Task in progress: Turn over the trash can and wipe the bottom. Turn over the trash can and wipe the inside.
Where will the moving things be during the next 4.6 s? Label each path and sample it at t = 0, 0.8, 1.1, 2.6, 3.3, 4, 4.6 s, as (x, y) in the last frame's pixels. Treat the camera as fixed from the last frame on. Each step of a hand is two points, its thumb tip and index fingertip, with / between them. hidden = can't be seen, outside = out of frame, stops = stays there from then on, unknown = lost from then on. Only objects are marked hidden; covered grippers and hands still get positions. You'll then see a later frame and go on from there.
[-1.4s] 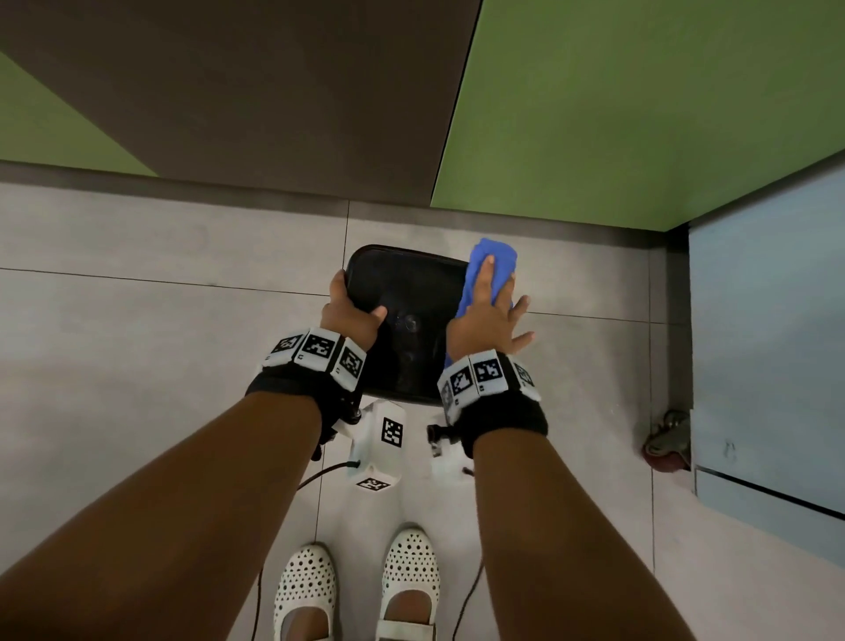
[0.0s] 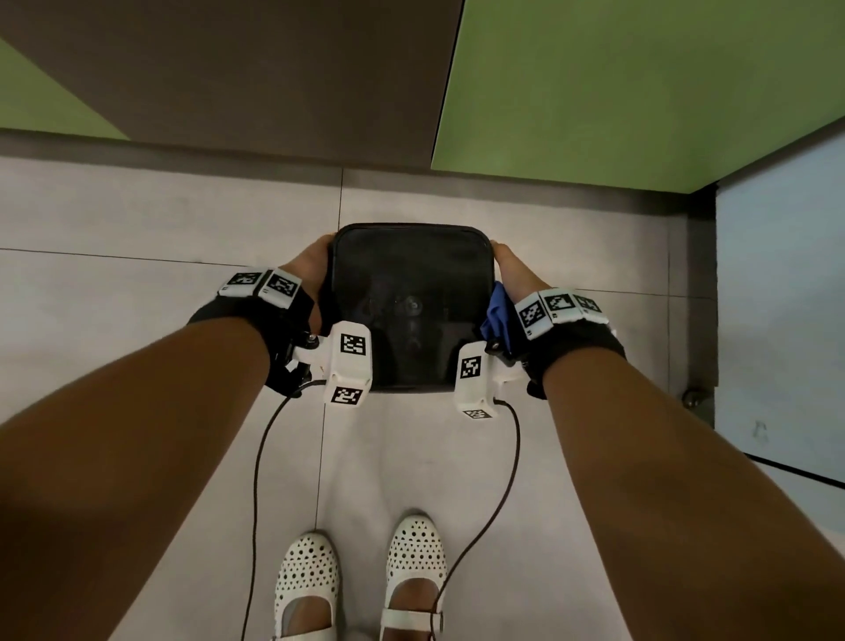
black plastic trash can: (412, 305) (417, 281) (424, 261) (419, 257) (415, 236) (425, 248) (428, 251)
blue cleaning cloth: (498, 317) (514, 351) (500, 389) (448, 346) (454, 351) (464, 352) (526, 311)
left hand: (364, 245)/(378, 262) (312, 286)/(341, 264) (309, 236)/(358, 245) (352, 300)/(341, 249) (394, 316)/(371, 310) (357, 311)/(344, 278) (354, 280)/(338, 246)
right hand: (483, 242)/(472, 294) (502, 340)/(505, 267) (508, 358)/(489, 318) (418, 360)/(394, 328) (420, 364)/(415, 329) (409, 370)/(401, 349) (501, 327)/(488, 308)

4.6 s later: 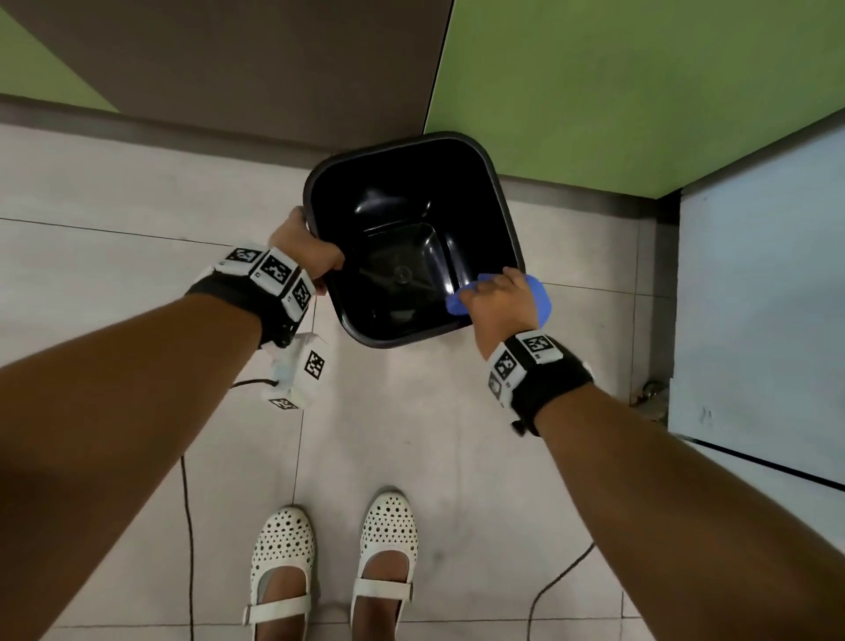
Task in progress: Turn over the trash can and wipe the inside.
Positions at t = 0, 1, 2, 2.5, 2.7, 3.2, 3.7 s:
black plastic trash can: (412, 238) (400, 242) (400, 246) (411, 262) (404, 263) (406, 255) (400, 254)
blue cleaning cloth: (502, 299) (426, 333) (401, 335) (491, 306) (471, 317) (468, 329) (448, 322)
left hand: (341, 262)/(327, 229) (349, 303)/(343, 300) (342, 322)/(344, 308) (361, 305)/(347, 297) (362, 359)/(367, 321) (327, 299)/(318, 276) (319, 284)/(283, 282)
right hand: (478, 312)/(467, 295) (405, 358)/(394, 341) (408, 400)/(400, 363) (492, 375)/(477, 345) (488, 394)/(469, 357) (469, 354)/(451, 316) (486, 334)/(438, 303)

